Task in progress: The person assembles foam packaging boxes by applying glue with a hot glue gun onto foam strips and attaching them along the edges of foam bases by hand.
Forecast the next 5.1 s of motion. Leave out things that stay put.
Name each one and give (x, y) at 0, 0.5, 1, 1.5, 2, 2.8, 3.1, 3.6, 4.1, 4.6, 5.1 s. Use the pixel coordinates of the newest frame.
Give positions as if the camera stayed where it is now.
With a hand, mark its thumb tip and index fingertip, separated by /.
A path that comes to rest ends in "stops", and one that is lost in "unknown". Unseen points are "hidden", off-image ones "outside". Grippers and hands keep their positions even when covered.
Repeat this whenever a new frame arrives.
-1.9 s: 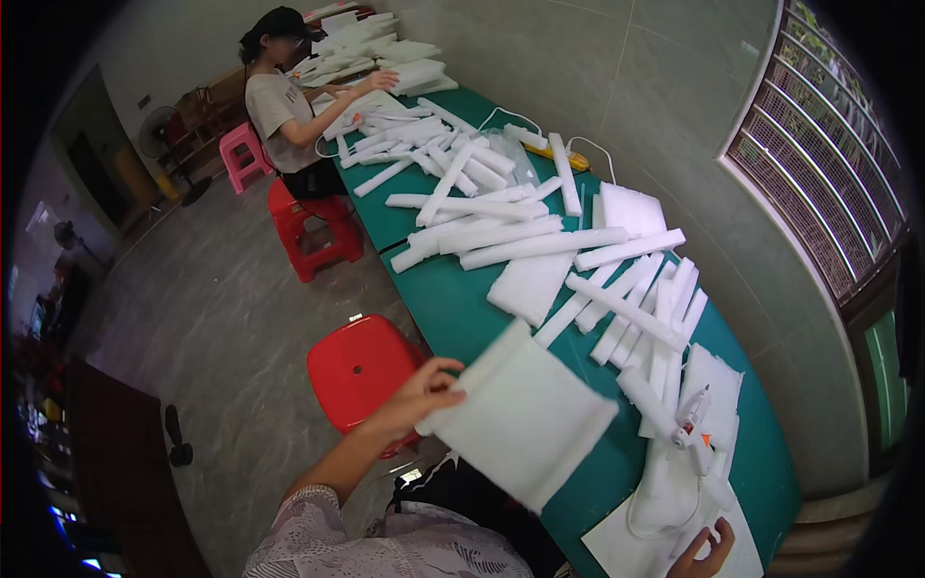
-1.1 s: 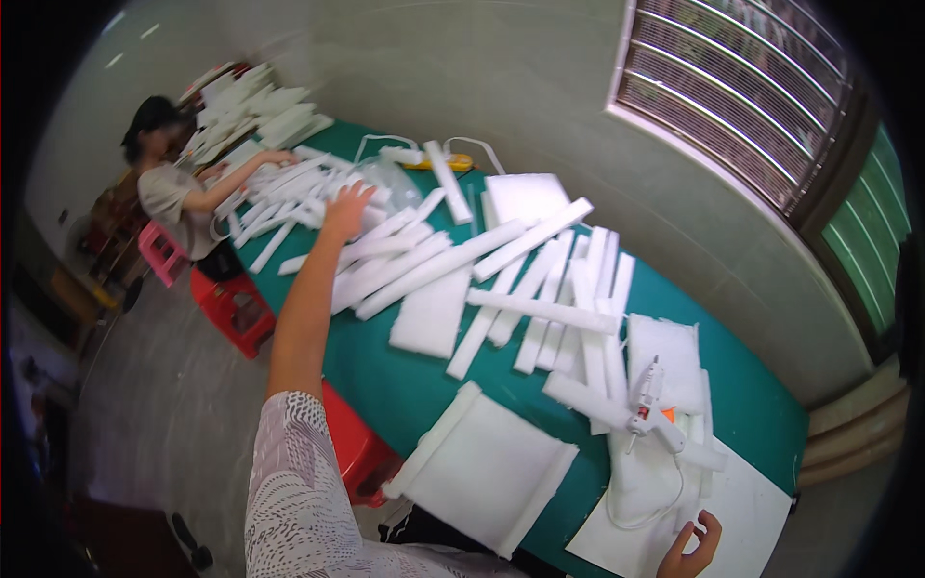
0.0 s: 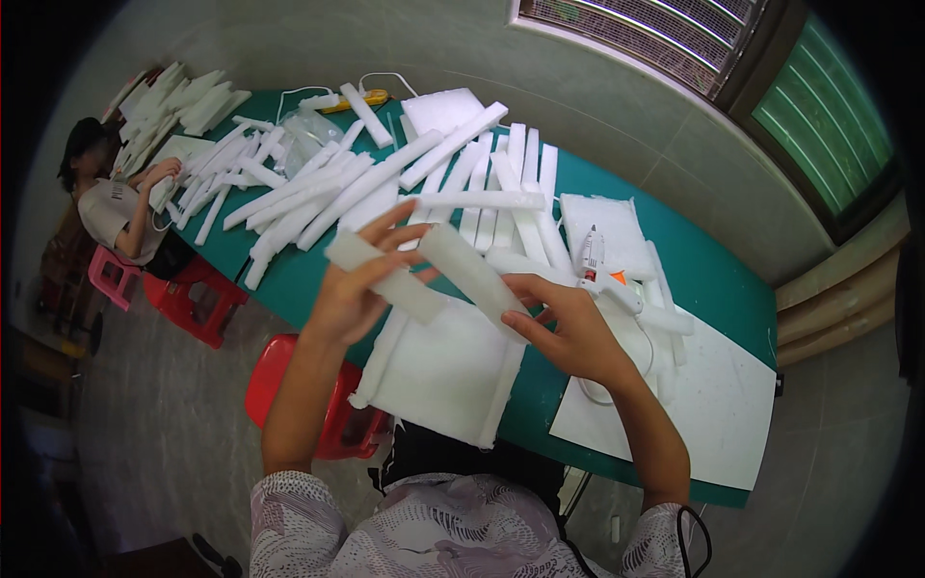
short white foam strip: (384, 275) (298, 319) (329, 319) (364, 320) (370, 315) (380, 307) (382, 307) (367, 304) (368, 304) hidden hidden
medium white foam strip: (476, 282) (461, 294) (456, 293) (452, 291) (452, 290) (447, 291) (449, 294) (466, 297) stops
white hot glue gun: (596, 266) (596, 266) (596, 266) (596, 266) (596, 266) (596, 266) (596, 266) (596, 266) (591, 273) (587, 324) (577, 321)
left hand: (405, 258)/(420, 213) (299, 295)/(300, 274) (348, 289)/(344, 274) (396, 314)/(394, 280) unknown
right hand: (508, 318)/(499, 281) (493, 309)/(495, 294) (490, 308)/(493, 295) (479, 302)/(480, 288) (475, 301)/(475, 287) (481, 309)/(446, 285) (483, 310)/(448, 287) (635, 285)/(627, 253) (613, 309)/(610, 275) (590, 351)/(582, 339) (578, 344)/(576, 335)

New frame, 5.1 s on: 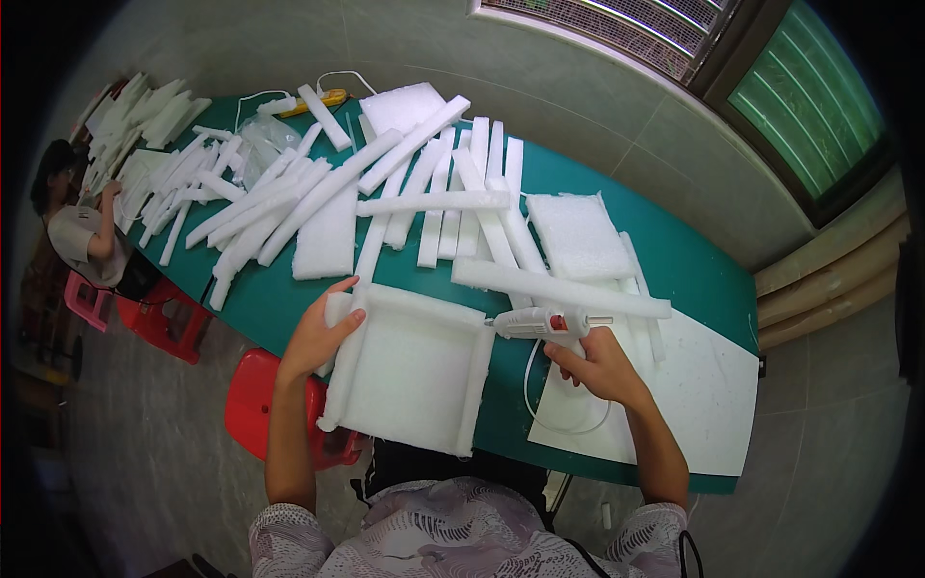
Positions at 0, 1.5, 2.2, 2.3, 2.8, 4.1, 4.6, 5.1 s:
short white foam strip: hidden (353, 323) (353, 322) (354, 321) (364, 302) hidden (332, 312) (340, 311)
white hot glue gun: (549, 325) (404, 262) (408, 260) (417, 258) (421, 258) (468, 244) (555, 308) (544, 317)
right hand: (551, 349)/(549, 339) (411, 290)/(436, 284) (415, 288)/(433, 280) (427, 287)/(442, 276) (425, 287)/(445, 285) (473, 274)/(479, 276) (548, 329)/(537, 327) (531, 338)/(522, 334)

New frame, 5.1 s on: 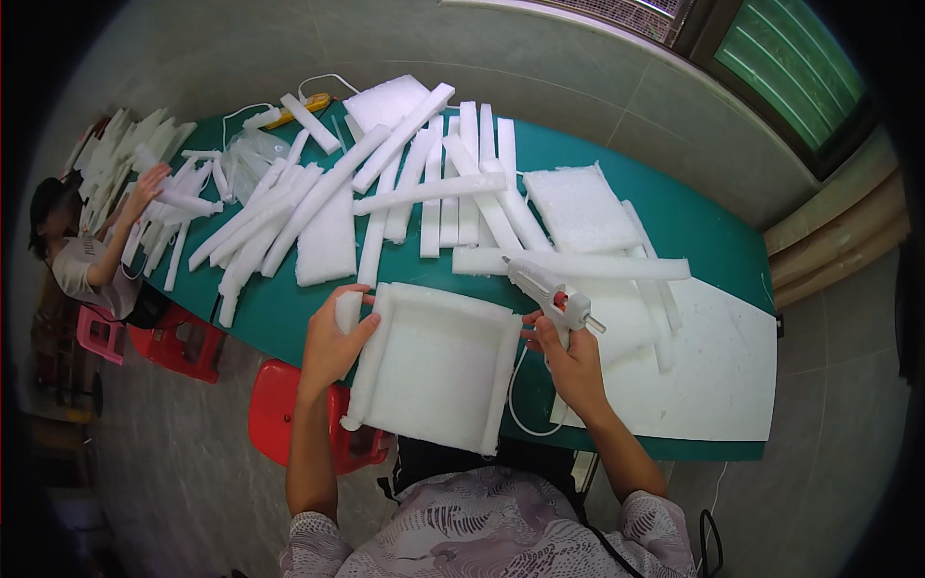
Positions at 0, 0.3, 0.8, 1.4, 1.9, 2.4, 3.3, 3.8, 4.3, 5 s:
short white foam strip: (347, 312) (347, 312) (452, 333) (352, 312) (309, 449) (410, 460) (406, 456) (389, 461) (393, 462) (408, 450)
white hot glue gun: (554, 295) (555, 296) (571, 309) (614, 336) (470, 396) (483, 400) (438, 399) (410, 397) (417, 388) (476, 405)
left hand: (373, 318)/(366, 293) (372, 316)/(366, 291) (439, 344)/(465, 309) (373, 320)/(381, 286) (311, 445)/(300, 412) (398, 459)/(365, 433) (389, 455)/(364, 432) (369, 459)/(350, 435) (375, 459)/(356, 435) (388, 449)/(364, 433)
right hand: (542, 318)/(533, 314) (544, 317)/(535, 315) (563, 331)/(551, 329) (627, 362)/(589, 347) (484, 430)/(473, 410) (499, 433)/(492, 411) (454, 428)/(458, 410) (419, 420)/(427, 401) (426, 412)/(448, 394) (485, 430)/(494, 406)

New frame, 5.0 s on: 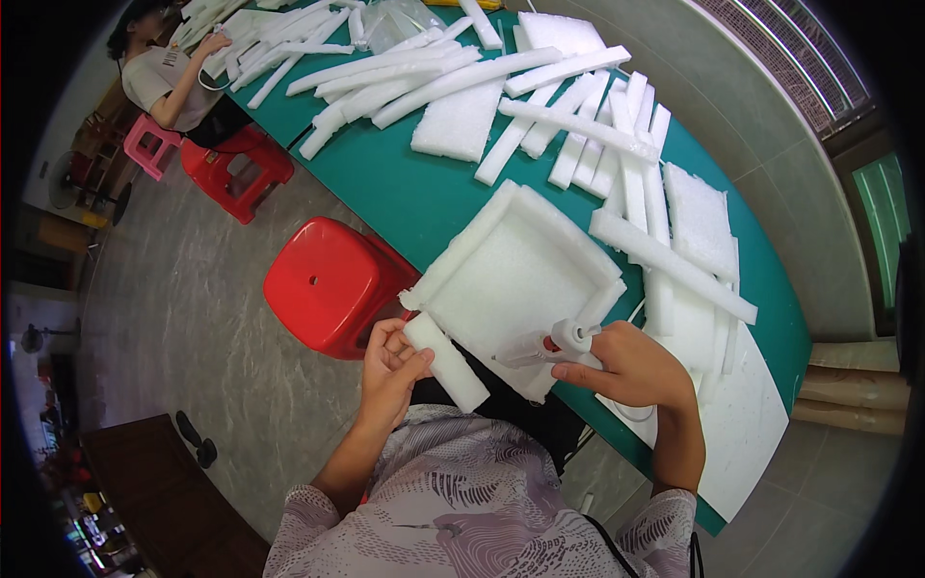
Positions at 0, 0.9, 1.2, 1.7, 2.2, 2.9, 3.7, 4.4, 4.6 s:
square white foam base with rims: (515, 289) (515, 289) (515, 289) (515, 289) (515, 289) (524, 298) (355, 290) (634, 391) (706, 532)
short white foam strip: (447, 361) (460, 342) (460, 338) (461, 337) (460, 336) (471, 355) (353, 369) (551, 440) outside
medium white foam strip: (568, 236) (568, 236) (568, 236) (568, 236) (568, 236) (570, 237) (336, 210) (681, 333) (727, 477)
white hot glue gun: (552, 345) (595, 344) (597, 340) (602, 336) (614, 332) (664, 298) (588, 321) (594, 314) (596, 311)
left hand: (428, 351)/(408, 323) (451, 326)/(409, 295) (453, 316)/(420, 289) (455, 313)/(427, 285) (454, 314)/(428, 286) (360, 304)/(414, 295) (277, 330)/(301, 299) (525, 334)/(533, 270) (556, 309)/(592, 269)
right hand: (555, 373)/(563, 354) (603, 383)/(600, 357) (607, 378)/(603, 351) (610, 375)/(608, 350) (621, 370)/(618, 345) (659, 336)/(660, 314) (600, 351)/(609, 312) (651, 453)/(681, 397) outside/(690, 574)

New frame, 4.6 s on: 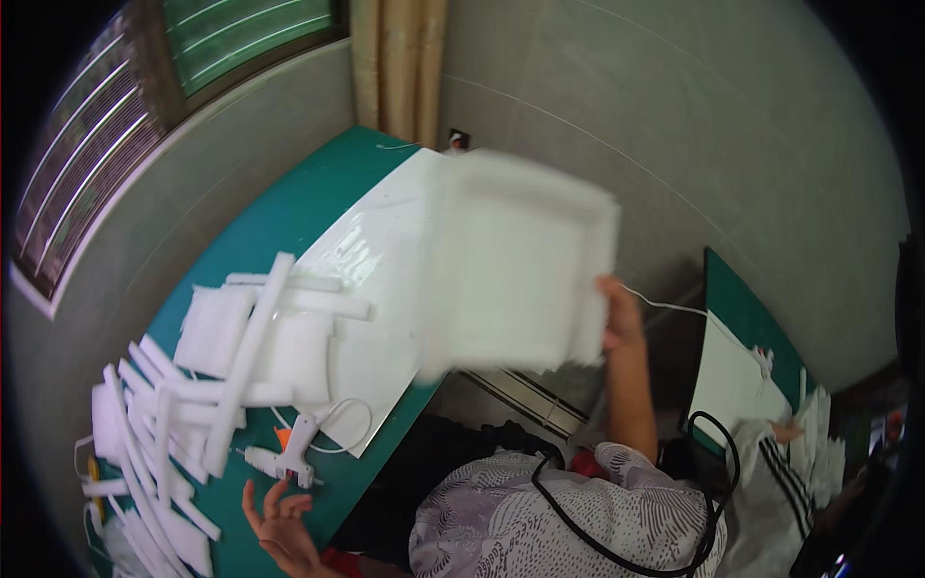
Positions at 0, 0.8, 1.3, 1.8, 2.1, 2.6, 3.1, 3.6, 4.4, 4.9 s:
left hand: (264, 542)/(249, 478) (253, 538)/(250, 505) outside (324, 508)/(301, 493) (265, 493)/(254, 482) (173, 576)/(146, 525) (179, 527)/(165, 512) (133, 522)/(109, 463) (143, 502)/(132, 435) (147, 523)/(141, 515)
right hand: (603, 285)/(576, 264) (653, 273)/(658, 274) (587, 232)/(590, 229) (325, 411)/(299, 410) (305, 449)/(271, 452) (349, 201)/(293, 228) (320, 258)/(316, 263) (376, 192)/(320, 208) (370, 188)/(322, 203) (366, 203)/(344, 238)

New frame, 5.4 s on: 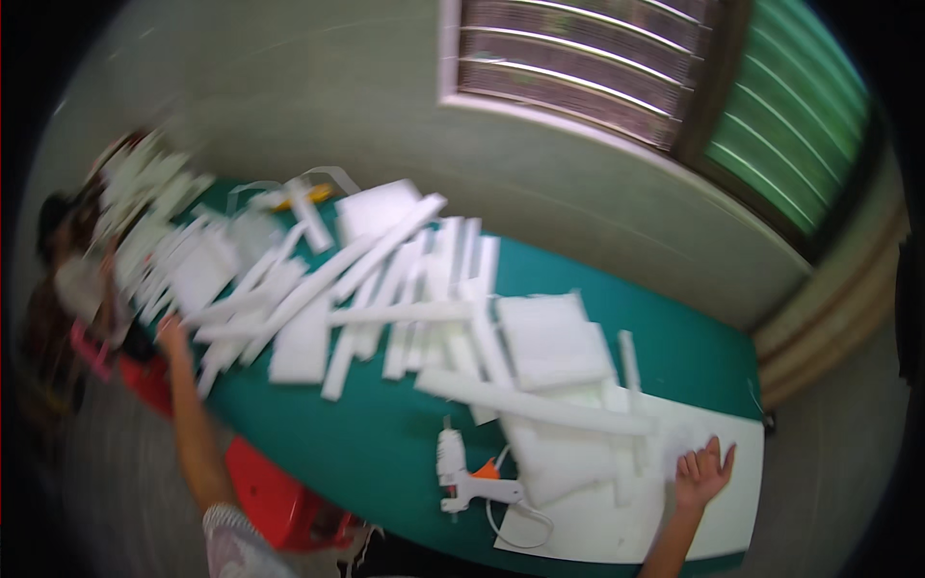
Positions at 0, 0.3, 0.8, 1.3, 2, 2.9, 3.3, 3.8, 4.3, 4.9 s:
square white foam base with rims: (199, 270) (203, 270) (212, 255) (274, 356) (357, 465) (357, 465) (357, 465) (386, 458) (375, 458) (388, 459)
long white foam strip: hidden hidden (235, 332) (235, 332) (235, 332) (293, 396) (475, 460) (500, 410) (533, 366) (561, 367)
left hand: (175, 312)/(172, 311) (178, 287)/(181, 291) (187, 272)/(194, 273) (223, 377)/(236, 359) (275, 387)/(269, 363) (212, 386)/(214, 362) (349, 500)/(346, 449) (343, 435)/(330, 399) (312, 445)/(297, 396) (197, 345)/(193, 340)
right hand: (735, 442)/(715, 450) (740, 451)/(720, 454) (739, 445)/(721, 445) (736, 445)/(716, 449) (727, 438)/(706, 446) (702, 445)/(688, 446) (524, 505)/(522, 489) (549, 466)/(541, 446) (552, 440)/(563, 398) (658, 495)/(660, 488)

